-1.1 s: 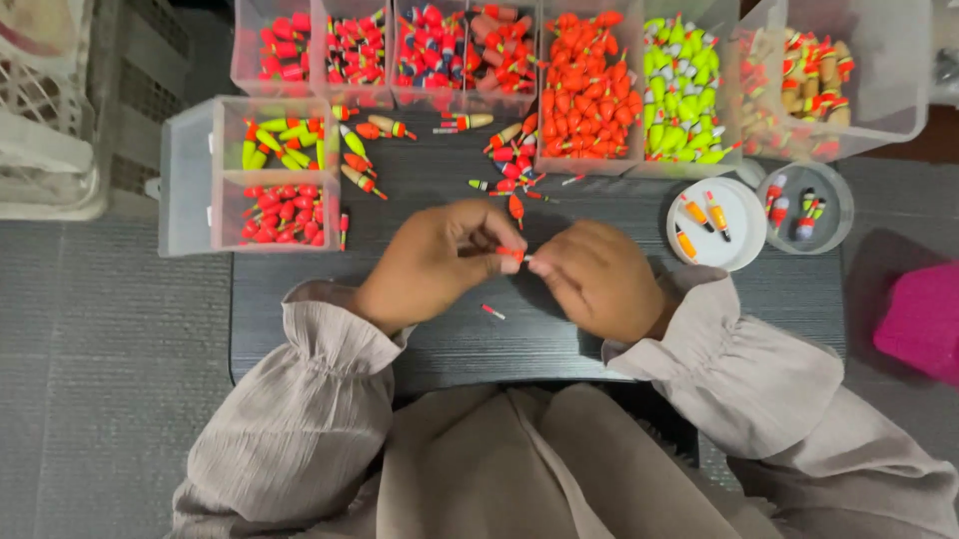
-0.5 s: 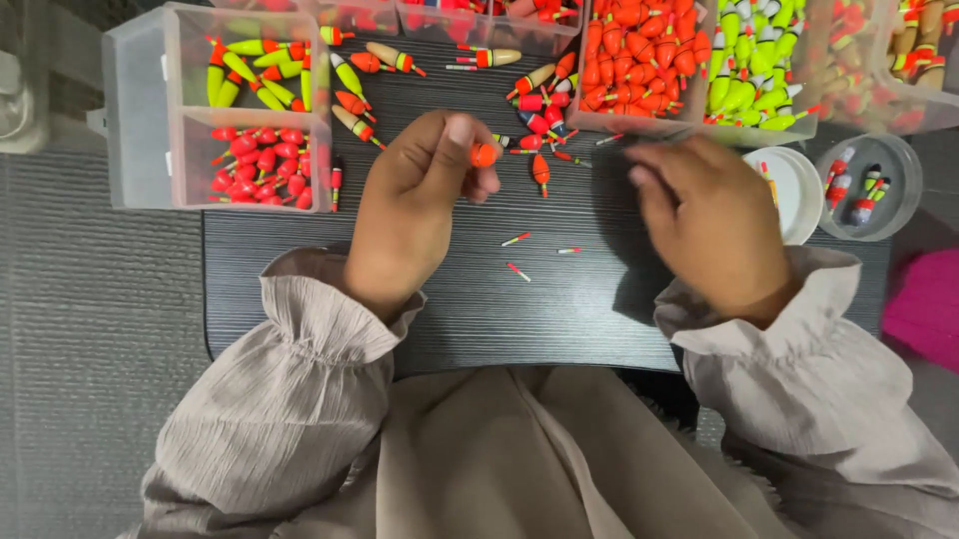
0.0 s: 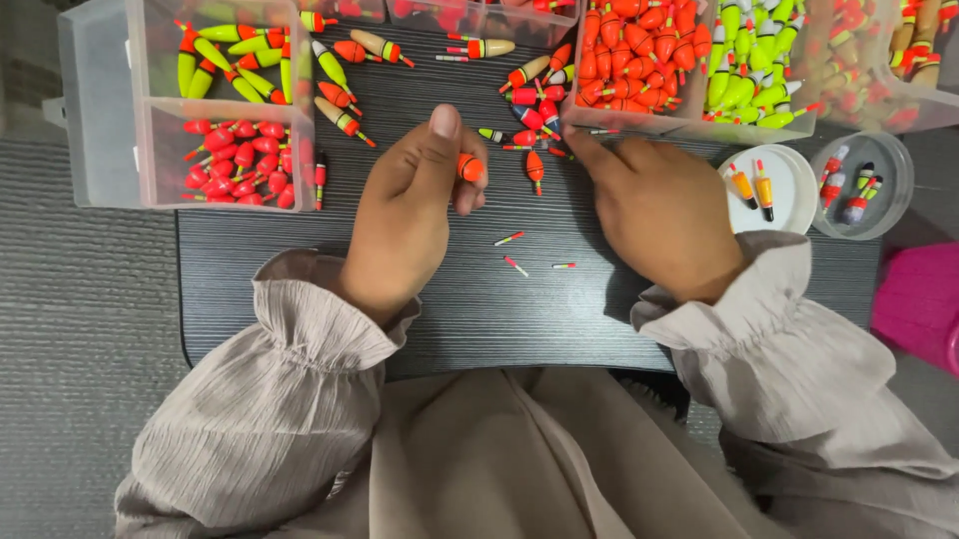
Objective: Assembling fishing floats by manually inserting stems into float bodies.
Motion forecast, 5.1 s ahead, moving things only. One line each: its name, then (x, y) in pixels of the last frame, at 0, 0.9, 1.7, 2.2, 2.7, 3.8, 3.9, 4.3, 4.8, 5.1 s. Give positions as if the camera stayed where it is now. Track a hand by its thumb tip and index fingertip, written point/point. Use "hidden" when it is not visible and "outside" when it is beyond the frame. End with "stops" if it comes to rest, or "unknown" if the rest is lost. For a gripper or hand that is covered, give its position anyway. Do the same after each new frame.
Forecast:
orange float body: (472, 169) (460, 155) (481, 157) (486, 153) (517, 165) (559, 222) (569, 219) (568, 217) (235, 114) outside
orange float with stem: (535, 168) (532, 210) (564, 220) stops
white stem with red tip: (604, 132) (604, 132) (604, 132) (604, 132) (608, 167) (577, 228) (582, 222) hidden hidden hidden
long white stem with red tip: (451, 58) (451, 58) (451, 58) (451, 58) (451, 58) (451, 58) (451, 58) (451, 58) (451, 58) (481, 100)
small red float: (524, 138) (508, 162) (499, 151) stops
left hand: (436, 111)/(485, 182) (416, 102)/(475, 168) (460, 118)/(489, 158) (464, 119)/(492, 145) (508, 155)/(511, 151) (569, 220)/(558, 218) (578, 222)/(569, 217) (567, 214)/(562, 223) (246, 129)/(201, 102) outside
right hand: (598, 171)/(572, 133) (531, 175)/(523, 152) (600, 193)/(595, 183) (609, 171)/(602, 146) (621, 174)/(628, 166) (587, 229)/(587, 223) (591, 225)/(583, 204) (595, 220)/(588, 223) (478, 126)/(459, 83) (474, 95)/(466, 86)

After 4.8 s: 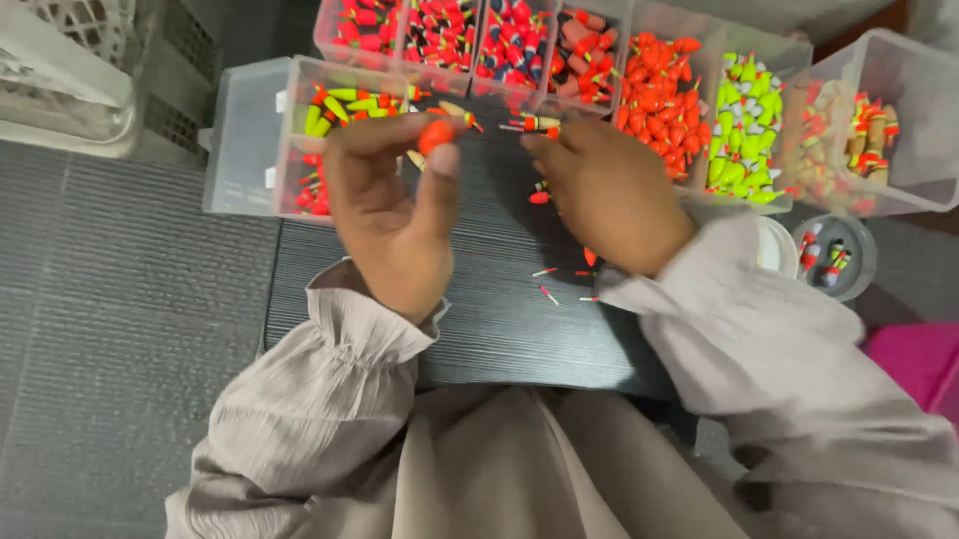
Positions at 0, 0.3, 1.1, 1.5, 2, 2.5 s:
orange float body: (436, 138) (321, 133) (582, 247) (586, 253) (592, 247) (594, 252)
long white stem with red tip: (512, 129) (535, 159) (612, 259) (601, 260) (608, 250) (607, 258)
left hand: (442, 147)/(416, 129) (326, 151)/(297, 135) (576, 219)/(579, 255) (583, 221)/(582, 260) (598, 234)/(591, 252) (608, 266)/(601, 237)
right hand: (539, 172)/(528, 139) (532, 150)/(526, 143) (621, 258)/(634, 246) (610, 262)/(636, 267) (604, 245)/(610, 228) (619, 255)/(607, 262)

